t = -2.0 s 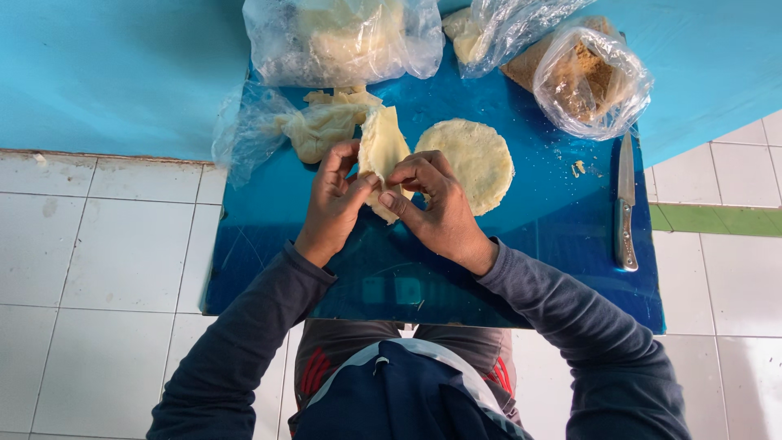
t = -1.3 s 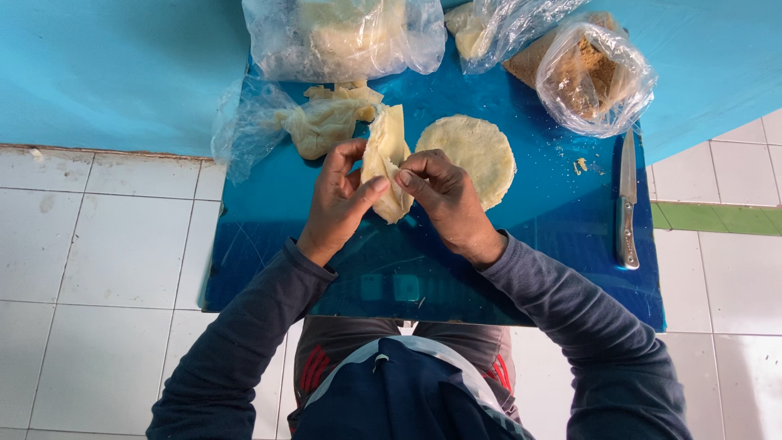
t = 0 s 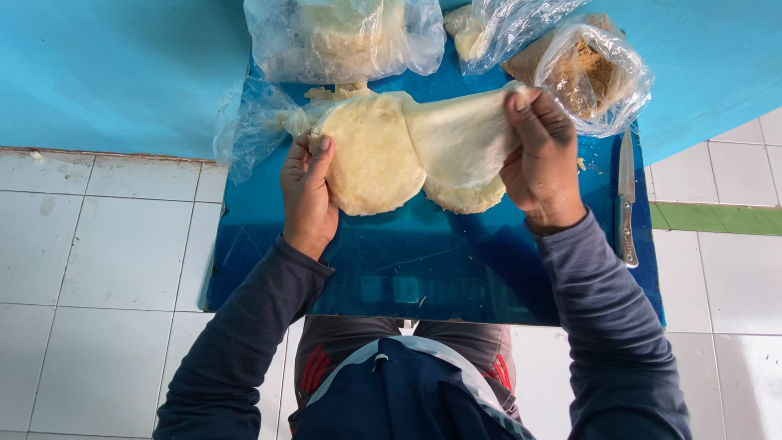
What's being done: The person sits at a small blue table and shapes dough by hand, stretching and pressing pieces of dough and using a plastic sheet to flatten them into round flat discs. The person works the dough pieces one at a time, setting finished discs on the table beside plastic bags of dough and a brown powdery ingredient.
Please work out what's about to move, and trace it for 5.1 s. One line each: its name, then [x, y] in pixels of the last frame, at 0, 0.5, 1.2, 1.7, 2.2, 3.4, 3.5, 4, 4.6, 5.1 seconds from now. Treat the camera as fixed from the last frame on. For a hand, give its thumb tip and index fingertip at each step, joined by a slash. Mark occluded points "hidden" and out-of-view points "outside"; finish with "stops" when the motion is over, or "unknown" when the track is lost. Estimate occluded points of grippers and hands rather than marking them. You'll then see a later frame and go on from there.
bunch of round dough wrappers: [369, 156] [356, 166] [358, 171] [378, 174] [392, 157] [391, 183] [389, 181] [367, 161] [372, 154] [349, 163]
thin round dough wrapper: [462, 138] [608, 50] [464, 160] stops
thin round dough wrapper: hidden hidden hidden hidden hidden hidden hidden [438, 146] [490, 132] [613, 111]
left hand: [326, 142]/[327, 129] [321, 135]/[322, 126] [326, 143]/[323, 126] [348, 151]/[351, 136] [390, 180]/[386, 155] [389, 187]/[378, 166] [386, 183]/[376, 162] [334, 152]/[329, 134] [326, 145]/[325, 126] [313, 135]/[314, 118]
right hand: [517, 97]/[509, 97] [589, 58]/[579, 75] [457, 196]/[446, 178] [433, 209]/[442, 180] [402, 197]/[416, 170] [398, 194]/[401, 173] [396, 193]/[402, 171] [484, 125]/[481, 126] [563, 94]/[550, 95] [666, 57]/[652, 59]

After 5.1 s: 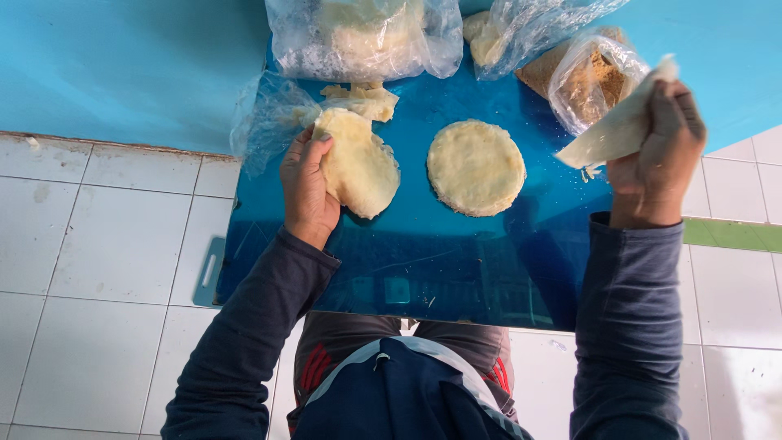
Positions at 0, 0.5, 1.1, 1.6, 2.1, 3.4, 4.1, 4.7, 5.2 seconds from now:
bunch of round dough wrappers: [357, 164] [355, 165] [355, 169] [394, 176] [398, 187] [399, 199] [364, 158] [363, 158] [340, 157]
thin round dough wrapper: [617, 125] [474, 155] [470, 163] stops
thin round dough wrapper: hidden hidden hidden hidden hidden hidden [445, 168] [482, 153] [594, 74]
left hand: [323, 135]/[323, 117] [324, 134]/[322, 117] [330, 140]/[328, 126] [386, 175]/[385, 164] [400, 198]/[391, 181] [401, 201]/[392, 186] [326, 141]/[320, 132] [315, 134]/[311, 130] [307, 128]/[304, 122]
right hand: [671, 76]/[657, 76] [467, 184]/[458, 170] [445, 206]/[442, 186] [408, 192]/[411, 167] [415, 196]/[413, 186] [409, 192]/[407, 180] [488, 139]/[480, 135] [548, 119]/[532, 118] [595, 79]/[583, 90]

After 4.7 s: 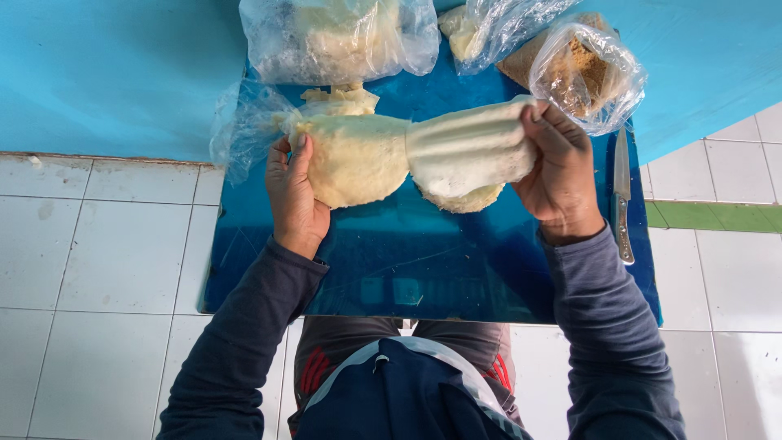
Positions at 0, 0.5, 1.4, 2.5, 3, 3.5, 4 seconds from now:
bunch of round dough wrappers: [352, 159] [329, 158] [354, 166] [382, 153] [390, 170] [393, 176] [390, 180]
thin round dough wrapper: [470, 147] [581, 60] [462, 154] stops
left hand: [302, 136]/[298, 133] [293, 131]/[291, 126] [326, 143]/[327, 131] [359, 161]/[363, 151] [385, 183]/[378, 172] [386, 188]/[375, 174] [383, 175]/[370, 172]
right hand: [535, 109]/[518, 108] [582, 65]/[570, 77] [438, 202]/[447, 182] [394, 189]/[397, 165] [404, 185]/[396, 178] [409, 181]/[403, 177] [416, 172]/[405, 172]

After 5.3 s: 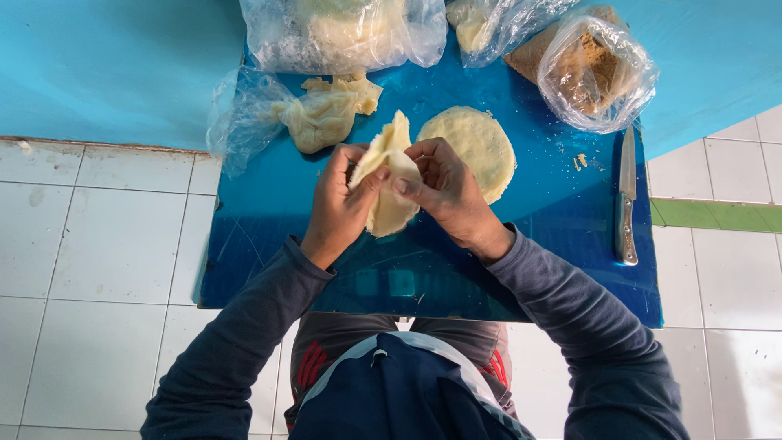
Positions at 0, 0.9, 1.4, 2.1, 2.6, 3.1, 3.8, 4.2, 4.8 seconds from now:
bunch of round dough wrappers: [382, 177] [349, 154] [354, 143] [321, 148] [337, 153] [372, 165] [391, 195] [387, 186] [387, 187]
thin round dough wrapper: [403, 175] [452, 144] [496, 137] [466, 149] [463, 150] [471, 146] stops
left hand: [385, 173]/[377, 164] [310, 134]/[305, 125] [303, 130]/[304, 123] [288, 125]/[289, 121] [311, 132]/[312, 120] [347, 154]/[347, 151] [363, 163]/[371, 167] [381, 182]/[375, 167] [378, 170]/[373, 165]
right hand: [401, 184]/[405, 155] [517, 107]/[512, 107] [580, 94]/[570, 94] [447, 177]/[448, 165] [437, 192]/[438, 175] [407, 169]/[413, 130] [411, 179]/[399, 165] [403, 184]/[394, 165] [425, 164]/[424, 142]

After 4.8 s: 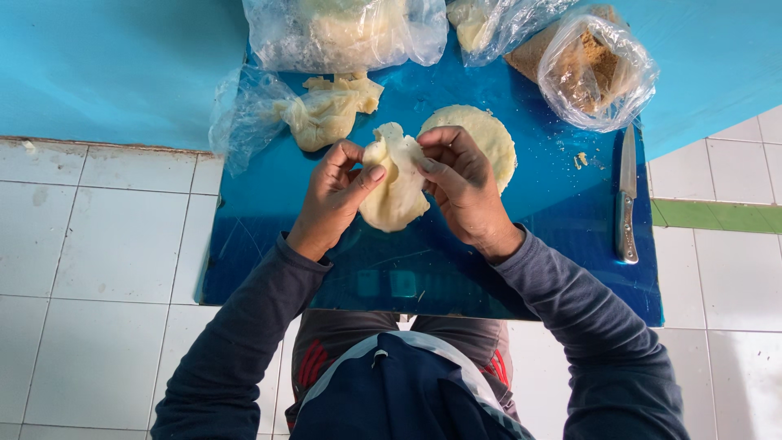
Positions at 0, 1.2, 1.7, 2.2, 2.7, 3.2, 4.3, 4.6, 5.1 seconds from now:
bunch of round dough wrappers: [389, 186] [384, 198] [366, 180] [374, 195] [350, 160] [321, 146] [307, 153] stops
torn thin dough wrapper: [407, 159] [410, 178] [413, 180] [411, 206] [412, 173] [417, 161] [455, 150] stops
left hand: [379, 170]/[374, 165] [386, 177]/[377, 164] [361, 161]/[353, 156] [376, 177]/[367, 169] [315, 136]/[309, 136] [264, 111]/[263, 108] [273, 111]/[273, 105] [273, 117]/[274, 113] [272, 119]/[271, 114]
right hand: [426, 163]/[425, 141] [426, 177]/[422, 169] [450, 157]/[441, 146] [407, 183]/[427, 159] [436, 157]/[429, 160] [469, 143]/[463, 142] [460, 185]/[450, 163] [483, 182]/[482, 162] [494, 189]/[495, 176]

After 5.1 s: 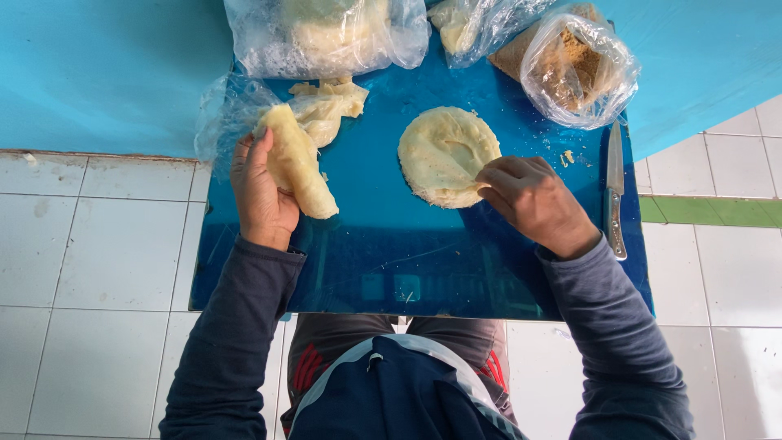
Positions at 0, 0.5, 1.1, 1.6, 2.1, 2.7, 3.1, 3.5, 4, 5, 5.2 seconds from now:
bunch of round dough wrappers: [297, 163] [298, 162] [297, 166] [296, 165] [295, 165] [297, 165] [308, 159] [350, 160] [365, 146] [376, 169] [381, 169]
left hand: [263, 126]/[263, 121] [262, 121]/[263, 116] [263, 129]/[262, 127] [260, 129]/[262, 125] [260, 130]/[261, 125] [264, 132]/[265, 127] [273, 134]/[277, 119] [310, 146]/[325, 124] [357, 173]/[357, 150] [378, 183]/[377, 166] [376, 179]/[379, 167]
right hand: [485, 189]/[486, 176] [470, 131]/[478, 120] [467, 130]/[473, 122] [482, 120]/[487, 103] [450, 202]/[452, 187] [454, 194]/[454, 182] [454, 210]/[452, 194] [396, 205]/[393, 172] [364, 199]/[365, 156] [387, 179]/[380, 173] [386, 178]/[382, 174]

